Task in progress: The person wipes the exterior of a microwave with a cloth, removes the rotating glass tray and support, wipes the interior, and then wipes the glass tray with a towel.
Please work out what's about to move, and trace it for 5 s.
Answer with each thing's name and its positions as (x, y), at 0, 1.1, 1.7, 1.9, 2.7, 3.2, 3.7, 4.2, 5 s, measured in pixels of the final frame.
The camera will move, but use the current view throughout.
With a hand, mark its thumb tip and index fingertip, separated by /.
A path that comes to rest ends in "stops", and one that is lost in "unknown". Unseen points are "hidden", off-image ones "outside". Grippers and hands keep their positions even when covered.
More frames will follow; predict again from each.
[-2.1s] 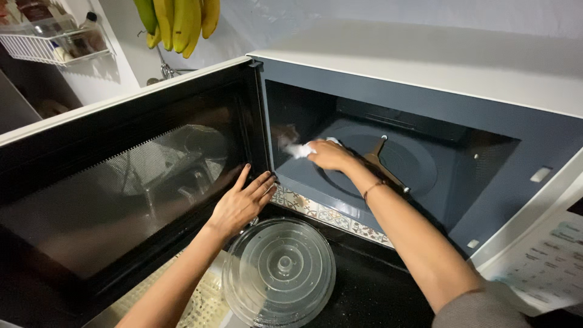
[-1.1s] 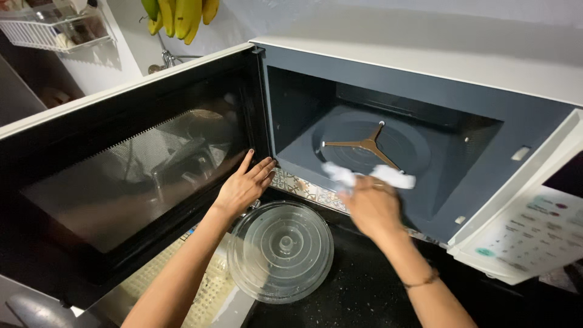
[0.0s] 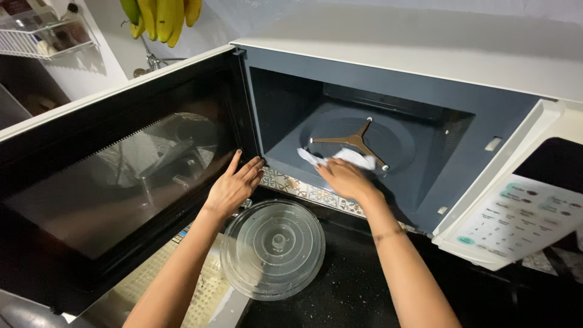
microwave door: (123, 178) (133, 179) (124, 183) (123, 182) (144, 165) (133, 174) (128, 182) (140, 189) (163, 198)
white cleaning cloth: (339, 159) (349, 116) (388, 132) (396, 139) (365, 112) (306, 118) (323, 248) (338, 305) (303, 301)
left hand: (249, 185)/(261, 174) (253, 187)/(262, 178) (251, 185)/(259, 176) (248, 186)/(259, 176) (252, 186)/(262, 176) (255, 185)/(260, 178) (240, 210)/(241, 201) (201, 249)/(206, 227) (210, 311)/(211, 294)
right hand: (317, 166)/(328, 171) (330, 119)/(336, 126) (372, 132)/(376, 134) (380, 143)/(382, 145) (362, 122)/(366, 123) (311, 128)/(309, 126) (335, 230)/(326, 231) (343, 276)/(339, 280) (293, 269)/(293, 278)

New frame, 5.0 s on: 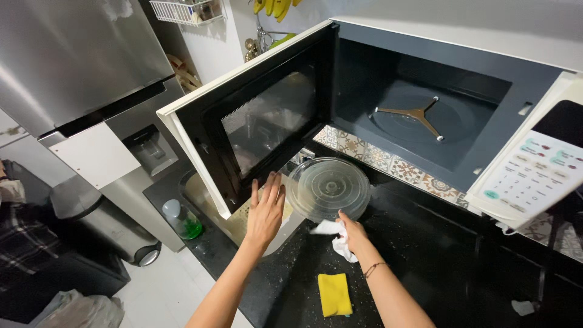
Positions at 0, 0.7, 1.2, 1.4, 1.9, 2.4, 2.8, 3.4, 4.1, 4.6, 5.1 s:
microwave door: (264, 118) (272, 128) (278, 135) (282, 135) (311, 140) (356, 135) (363, 145) (388, 134) (413, 114) (416, 110) (422, 110)
white cleaning cloth: (339, 237) (347, 242) (358, 251) (372, 277) outside outside outside outside outside outside outside
round glass microwave tray: (329, 190) (336, 199) (348, 210) (355, 225) (391, 290) (413, 320) (415, 322) (419, 327) outside (419, 312) (428, 308)
left hand: (279, 199)/(281, 187) (286, 217)/(290, 204) (302, 231)/(307, 220) (313, 239)/(318, 224) (328, 243)/(328, 229) (345, 196)/(361, 203) (352, 208)/(370, 218) (386, 198)/(396, 200) (416, 173)/(429, 180) (410, 161)/(421, 165) (400, 170)/(413, 173)
right hand: (336, 210)/(335, 219) (345, 218)/(348, 221) (361, 231)/(360, 227) (375, 252)/(375, 247) outside/(416, 312) outside outside outside outside outside outside

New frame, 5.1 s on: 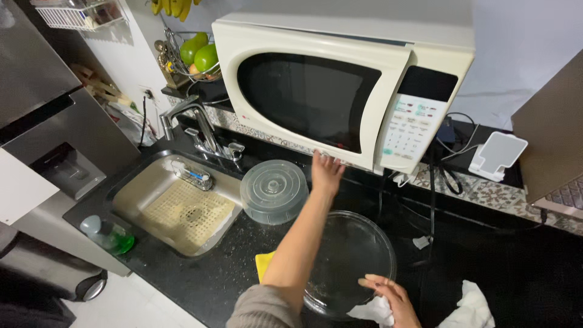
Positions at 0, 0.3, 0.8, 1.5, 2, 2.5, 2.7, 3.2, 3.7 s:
microwave door: (310, 96) (316, 123) stops
white cleaning cloth: (374, 311) (383, 321) outside (327, 273) (317, 309) (280, 306) (310, 266) (392, 298) (392, 298)
round glass microwave tray: (344, 264) (346, 266) (322, 285) (296, 308) (297, 313) (316, 308) (311, 310) (285, 288) (269, 291)
left hand: (316, 151)/(328, 152) (292, 238)/(276, 226) (262, 295)/(280, 285) (238, 325)/(258, 311) outside/(258, 317) (255, 323)/(271, 321) outside/(268, 313) (227, 316)/(245, 299) (206, 323)/(228, 305)
right hand: (370, 300)/(364, 278) (384, 295)/(371, 283) (379, 299)/(371, 295) (334, 258)/(330, 260) (321, 306)/(309, 291) (271, 305)/(260, 270) (316, 248)/(323, 248) outside outside

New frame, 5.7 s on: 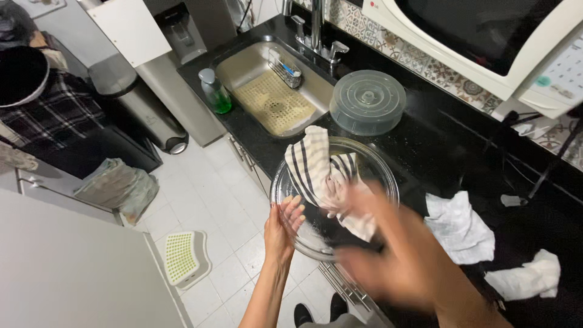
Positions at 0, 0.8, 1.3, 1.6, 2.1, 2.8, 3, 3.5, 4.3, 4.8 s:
round glass microwave tray: (334, 200) (339, 212) (335, 210) (340, 208) (335, 204) (322, 199) (324, 198) (317, 194) (316, 183) (346, 158)
striped kitchen towel: (326, 180) (378, 292) (361, 192) (318, 182) (287, 196) (324, 168) (306, 168) (345, 154) (326, 155) (359, 141)
left hand: (274, 203)/(291, 198) (271, 219)/(290, 213) (271, 214)/(290, 208) (275, 213)/(293, 207) (270, 212)/(285, 209) (260, 208)/(277, 200) (261, 208)/(277, 201) (256, 206)/(273, 197) (250, 188)/(271, 181) (288, 133)/(283, 139)
right hand: (328, 253)/(347, 207) (432, 276)/(440, 287) (401, 136)/(403, 156) (299, 203)/(298, 165) (295, 201)/(294, 204) (320, 143)/(312, 152) (302, 192)/(296, 176) (357, 134)/(367, 152) (366, 161)/(360, 165) (392, 160)/(389, 161)

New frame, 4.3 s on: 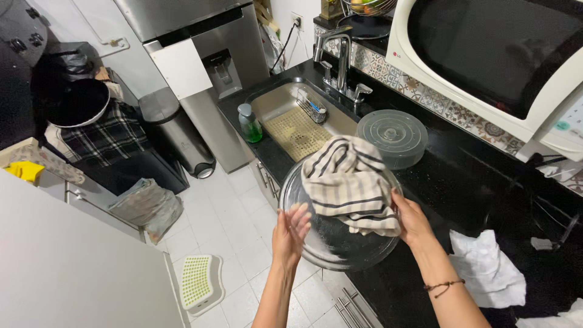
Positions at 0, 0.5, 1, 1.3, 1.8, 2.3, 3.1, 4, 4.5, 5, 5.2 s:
round glass microwave tray: (341, 210) (370, 188) (386, 193) (379, 199) (371, 204) (414, 199) (435, 179) (362, 204) (370, 199) (382, 196) (390, 184)
striped kitchen towel: (351, 185) (383, 174) (378, 195) (375, 204) (359, 216) (345, 196) (350, 219) (336, 226) (328, 224) (338, 233) (332, 220)
left hand: (279, 209)/(298, 205) (318, 160)/(313, 166) (339, 178)/(339, 166) (389, 236)/(379, 198) (386, 204)/(378, 191) (298, 146)/(305, 141) (340, 215)/(338, 213) (310, 211)/(316, 215) (316, 210)/(320, 201) (321, 205)/(320, 192) (322, 197)/(317, 171)
right hand: (390, 192)/(384, 197) (416, 193)/(413, 194) (430, 196)/(426, 198) (424, 207)/(427, 212) (415, 210)/(414, 211) (450, 208)/(448, 207) (483, 195)/(474, 194) (387, 196)/(383, 194) (404, 193)/(399, 189) (429, 190)/(423, 191) (442, 181)/(433, 179)

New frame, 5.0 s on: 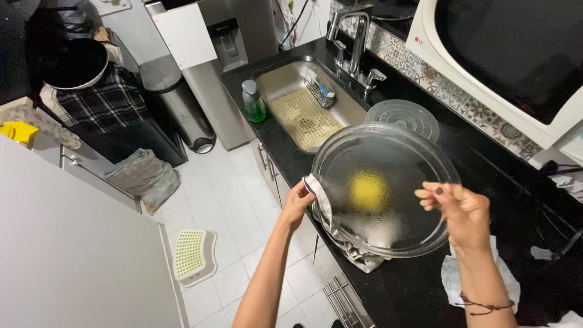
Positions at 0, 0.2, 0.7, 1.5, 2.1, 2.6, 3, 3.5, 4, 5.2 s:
round glass microwave tray: (384, 190) (396, 180) (387, 173) (313, 147) (247, 178) (219, 177) (204, 187) (250, 206) (260, 215) (249, 231)
striped kitchen towel: (335, 223) (331, 211) (334, 204) (289, 218) (266, 231) (281, 261) (291, 263) (257, 242) (267, 243) (260, 268)
left hand: (320, 194)/(320, 180) (323, 186)/(320, 158) (317, 182)/(319, 171) (258, 189)/(264, 179) (203, 229)/(211, 216) (185, 231)/(189, 221) (176, 230)/(180, 223) (217, 236)/(218, 233) (232, 241)/(230, 238) (194, 232)/(185, 220)
right hand: (436, 189)/(429, 190) (452, 181)/(441, 178) (461, 161)/(453, 152) (303, 238)/(303, 221) (320, 201)/(319, 205) (359, 221)/(329, 233) (376, 233)/(362, 235) (260, 205)/(260, 199) (270, 238)/(268, 220) (290, 228)/(292, 225)

